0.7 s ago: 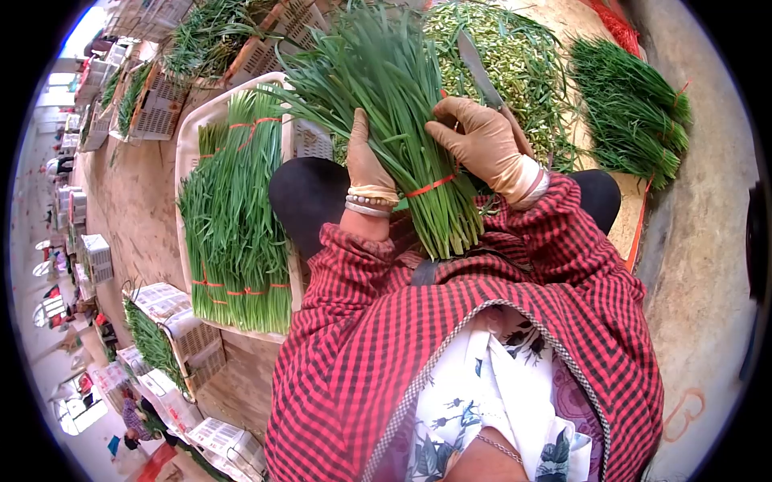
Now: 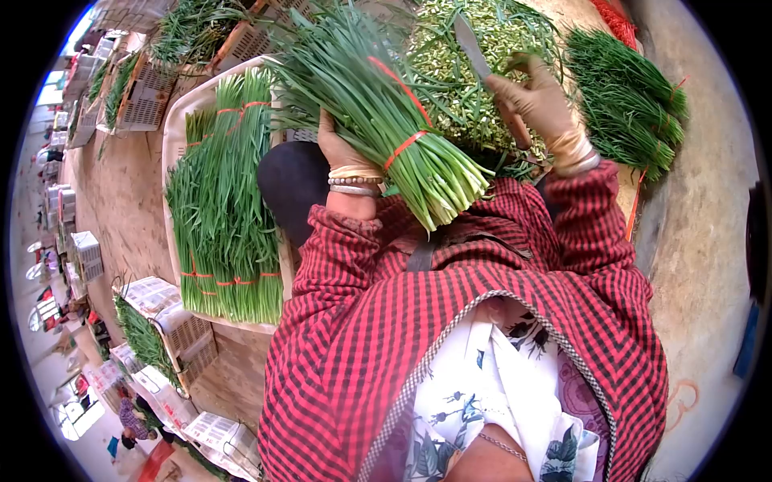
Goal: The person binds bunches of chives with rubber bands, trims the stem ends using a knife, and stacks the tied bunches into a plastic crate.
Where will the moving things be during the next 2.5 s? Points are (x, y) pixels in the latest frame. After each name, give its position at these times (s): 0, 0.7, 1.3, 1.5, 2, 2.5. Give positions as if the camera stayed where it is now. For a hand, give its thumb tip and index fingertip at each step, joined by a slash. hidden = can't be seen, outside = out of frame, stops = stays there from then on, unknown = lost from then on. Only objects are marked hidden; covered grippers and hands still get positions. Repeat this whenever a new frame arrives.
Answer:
bunch of green chives tied with a red band: (372, 114) (397, 114) stops
left hand: (322, 102)/(354, 80) (340, 93)/(376, 79) (355, 90)/(393, 79) (355, 93)/(391, 83) (361, 92)/(397, 88) (367, 96)/(396, 90)
right hand: (491, 77)/(498, 68) (444, 109)/(439, 91) (396, 95)/(390, 75) (394, 93)/(395, 80) (407, 80)/(407, 75) (399, 96)/(386, 80)

